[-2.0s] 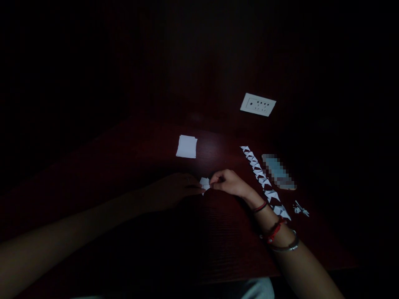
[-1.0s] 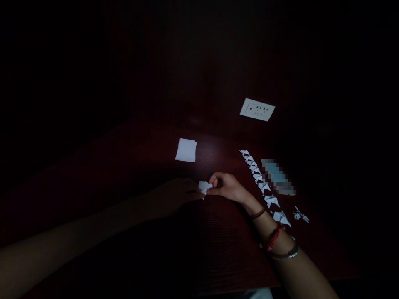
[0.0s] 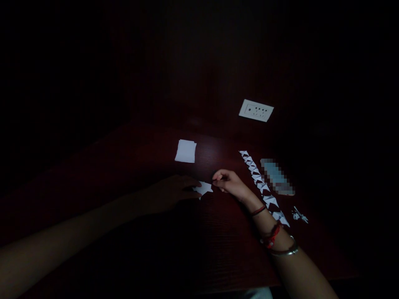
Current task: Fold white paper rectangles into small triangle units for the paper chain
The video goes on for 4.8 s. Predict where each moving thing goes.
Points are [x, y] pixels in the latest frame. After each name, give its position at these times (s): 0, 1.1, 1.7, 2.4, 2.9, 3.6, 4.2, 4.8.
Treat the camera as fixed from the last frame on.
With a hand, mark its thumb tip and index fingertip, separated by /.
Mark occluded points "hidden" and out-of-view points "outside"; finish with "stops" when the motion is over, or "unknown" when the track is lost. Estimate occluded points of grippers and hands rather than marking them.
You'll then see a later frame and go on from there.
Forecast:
right hand: [213, 183]/[213, 180] [209, 189]/[207, 186] [209, 192]/[202, 195] [210, 189]/[206, 195] [214, 194]/[203, 196] [217, 195]/[205, 196] [215, 193]/[205, 195] [227, 190]/[218, 192]

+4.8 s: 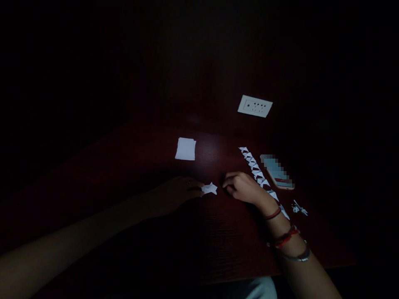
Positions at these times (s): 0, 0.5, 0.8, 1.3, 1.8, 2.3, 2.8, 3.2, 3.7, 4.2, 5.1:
folded white paper star: [210, 189] [208, 188] [207, 189] [205, 189] [205, 183] [207, 186] [209, 185] [211, 182] [218, 184] [237, 177] [251, 146]
left hand: [188, 198]/[205, 196] [187, 200]/[207, 191] [186, 198]/[207, 193] [184, 181]/[199, 180] [186, 183]/[199, 182] [181, 175]/[192, 176] [180, 174]/[190, 176] [180, 175]/[190, 178] [179, 175]/[189, 177] [188, 177]/[197, 177] [215, 148]/[219, 146]
right hand: [228, 186]/[220, 189] [214, 191]/[207, 187] [214, 191]/[206, 187] [210, 193]/[203, 184] [214, 183]/[211, 179] [213, 180]/[212, 171] [212, 186]/[211, 164] [214, 187]/[211, 165] [221, 193]/[222, 178] [242, 185]/[240, 177] [253, 147]/[251, 144]

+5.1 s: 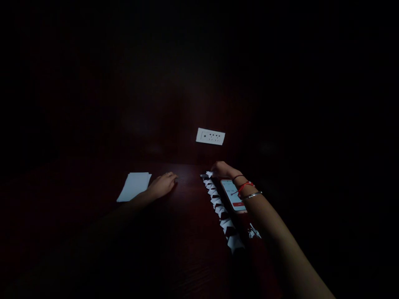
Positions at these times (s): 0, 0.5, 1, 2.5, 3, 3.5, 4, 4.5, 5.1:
left hand: [174, 181]/[179, 178] [195, 175]/[195, 171] [191, 178]/[191, 173] [117, 208]/[123, 195] [113, 203]/[123, 191] [111, 205]/[122, 188] [116, 203]/[123, 197] [117, 204]/[125, 193] [116, 204]/[126, 190]
right hand: [212, 175]/[211, 172] [214, 174]/[213, 173] [216, 170]/[215, 168] [139, 200]/[139, 192] [134, 200]/[136, 194] [133, 196]/[135, 196] [134, 197]/[135, 193] [136, 197]/[134, 194] [133, 195]/[133, 196]

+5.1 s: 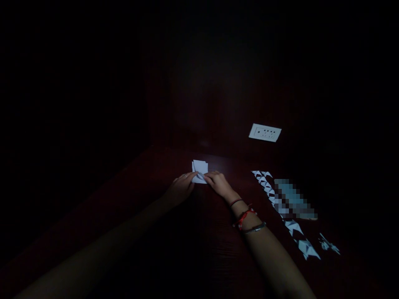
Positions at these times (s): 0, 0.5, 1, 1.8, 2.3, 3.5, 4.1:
white paper rectangle: [200, 170] [199, 171] [200, 170] [200, 171] [199, 171] [200, 172] [219, 171]
left hand: [193, 183]/[198, 173] [193, 182]/[198, 172] [192, 183]/[199, 175] [191, 184]/[200, 176] [191, 184]/[200, 175] [195, 181]/[197, 182] [198, 185]/[196, 172]
right hand: [204, 178]/[202, 179] [205, 177]/[204, 179] [202, 181]/[201, 179] [203, 178]/[200, 178] [204, 179]/[201, 180] [204, 180]/[203, 182] [228, 166]/[224, 168]

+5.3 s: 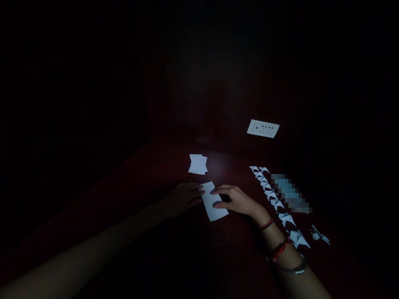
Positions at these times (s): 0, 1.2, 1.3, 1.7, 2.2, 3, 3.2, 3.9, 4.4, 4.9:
white paper rectangle: [213, 202] [205, 192] [207, 188] [207, 196] [214, 213] [217, 207] stops
left hand: [200, 200]/[205, 193] [195, 195]/[202, 187] [194, 187]/[200, 180] [193, 180]/[196, 172] [200, 193]/[205, 184] [196, 200]/[203, 195] [195, 200]/[202, 196] [196, 202]/[204, 195] [194, 202]/[202, 198] [191, 203]/[200, 197]
right hand: [216, 208]/[211, 195] [216, 193]/[215, 198] [218, 189]/[216, 194] [213, 191]/[211, 182] [215, 196]/[211, 195] [216, 198]/[209, 198] [216, 200]/[209, 200] [215, 203]/[207, 203] stops

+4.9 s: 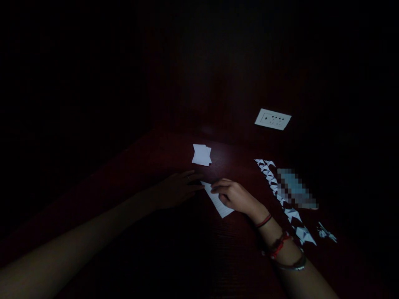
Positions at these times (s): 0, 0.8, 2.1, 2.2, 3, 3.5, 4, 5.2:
left hand: [194, 194]/[204, 188] [194, 195]/[205, 187] [194, 195]/[206, 187] [194, 195]/[206, 187] [202, 197]/[207, 188] [203, 195]/[206, 187] [202, 191]/[210, 184] [196, 179]/[201, 178]
right hand: [221, 195]/[210, 195] [216, 190]/[207, 187] [226, 192]/[220, 189] [230, 192]/[223, 191] [217, 194]/[209, 185] [220, 194]/[215, 193] [228, 201]/[229, 203] [215, 196]/[211, 192]

